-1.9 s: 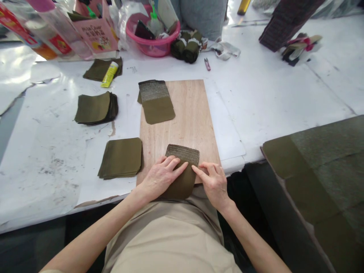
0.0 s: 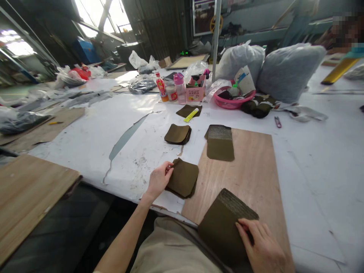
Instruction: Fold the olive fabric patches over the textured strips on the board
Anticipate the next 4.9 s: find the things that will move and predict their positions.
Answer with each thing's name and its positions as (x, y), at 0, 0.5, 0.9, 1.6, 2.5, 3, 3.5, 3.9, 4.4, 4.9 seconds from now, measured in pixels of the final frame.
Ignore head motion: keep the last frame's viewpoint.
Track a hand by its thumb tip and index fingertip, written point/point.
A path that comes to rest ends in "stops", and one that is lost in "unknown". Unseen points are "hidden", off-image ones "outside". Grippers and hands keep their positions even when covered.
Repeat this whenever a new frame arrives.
left hand: (173, 169)/(174, 167) (170, 172)/(171, 166) (207, 197)/(209, 195) (222, 208)/(221, 204) (221, 208)/(222, 202) (223, 208)/(223, 207) (222, 206)/(222, 205) (221, 203)/(220, 205) (217, 204)/(222, 205) (216, 207)/(221, 206)
right hand: (240, 227)/(240, 223) (240, 226)/(238, 225) (242, 226)/(237, 223) (233, 216)/(231, 217) (233, 218)/(231, 215) (252, 230)/(255, 226) (231, 214)/(229, 210) (232, 215)/(228, 210) (232, 215)/(227, 209) (231, 215)/(225, 207)

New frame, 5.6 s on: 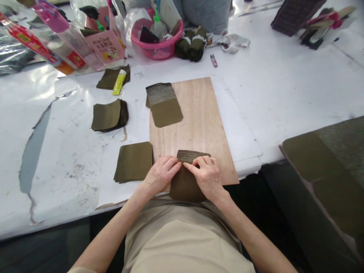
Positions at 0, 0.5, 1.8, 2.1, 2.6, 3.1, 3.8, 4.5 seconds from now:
olive fabric patch: (187, 183) (186, 183) (189, 183) (190, 184) (191, 185) (192, 185) stops
left hand: (177, 169)/(182, 165) (174, 171)/(179, 166) (179, 173)/(186, 164) (179, 174)/(188, 164) (181, 174)/(191, 165) (185, 175)/(197, 166) (190, 175)/(201, 167) (194, 176)/(207, 168)
right hand: (191, 168)/(184, 164) (190, 168)/(185, 164) (198, 168)/(192, 164) (202, 169)/(196, 166) (204, 170)/(198, 167) (208, 170)/(203, 168) (211, 172)/(206, 169) (219, 175)/(211, 170)

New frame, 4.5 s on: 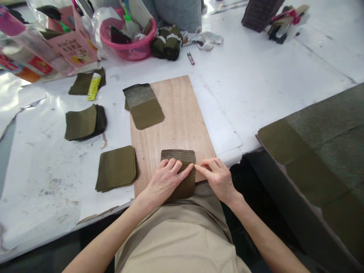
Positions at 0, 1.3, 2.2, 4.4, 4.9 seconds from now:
olive fabric patch: (180, 182) (178, 182) (122, 165) (114, 167) (114, 167)
left hand: (179, 174)/(191, 164) (178, 170)/(178, 166) (99, 169)/(96, 162) unknown
right hand: (203, 169)/(195, 165) (185, 169)/(188, 171) (184, 167)/(183, 165) (179, 169)/(177, 162) (187, 167)/(188, 158)

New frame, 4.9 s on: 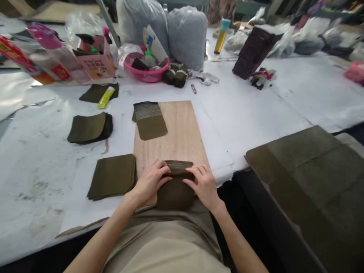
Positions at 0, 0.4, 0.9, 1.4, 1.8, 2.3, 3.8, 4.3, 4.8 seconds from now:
olive fabric patch: (176, 191) (173, 191) (172, 191) (171, 190) (171, 190) (171, 190) (175, 175) (177, 179) (178, 183)
left hand: (171, 176)/(168, 176) (170, 175)/(167, 173) (168, 170)/(168, 171) (164, 171)/(169, 171) (163, 173)/(169, 172) (164, 174)/(170, 171) (166, 179)/(170, 171) unknown
right hand: (184, 179)/(186, 171) (177, 173)/(176, 173) (178, 175)/(177, 173) (180, 175)/(175, 172) (180, 175)/(173, 172) (180, 175)/(173, 171) (182, 170)/(176, 173) unknown

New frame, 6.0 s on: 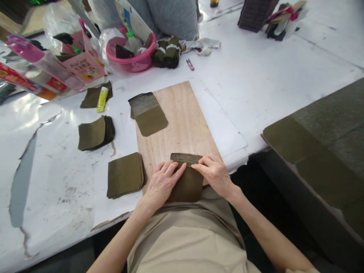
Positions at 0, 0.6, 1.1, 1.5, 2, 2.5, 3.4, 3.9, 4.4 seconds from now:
olive fabric patch: (185, 184) (186, 184) (186, 184) (187, 184) (187, 184) (187, 184) (183, 183) (186, 185) (167, 170)
left hand: (175, 175)/(185, 164) (177, 174)/(186, 164) (179, 175)/(190, 164) (181, 175)/(191, 165) (183, 175)/(193, 165) (185, 176)/(197, 166) (167, 173)/(170, 166) (185, 173)/(188, 165) (145, 166)/(149, 166)
right hand: (197, 168)/(192, 166) (198, 169)/(193, 166) (200, 168)/(196, 166) (202, 169)/(197, 167) (203, 169)/(198, 167) (206, 172)/(200, 167) (209, 171)/(202, 168) (196, 170)/(198, 174) unknown

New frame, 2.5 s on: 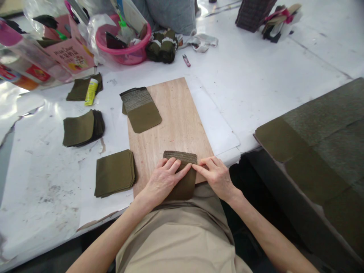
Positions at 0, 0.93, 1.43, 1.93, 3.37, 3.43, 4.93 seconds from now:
olive fabric patch: (180, 182) (175, 181) (179, 183) (159, 167) (119, 174) (118, 172) (110, 173)
olive fabric patch: hidden hidden hidden hidden (174, 170) (174, 169) (172, 179)
left hand: (178, 174)/(190, 164) (159, 171)/(163, 163) (177, 171)/(181, 163) (135, 164)/(140, 163) (102, 172)/(97, 162) (101, 172)/(95, 162) (167, 163)/(168, 164)
right hand: (199, 170)/(193, 165) (202, 169)/(195, 166) (189, 168)/(191, 172) unknown

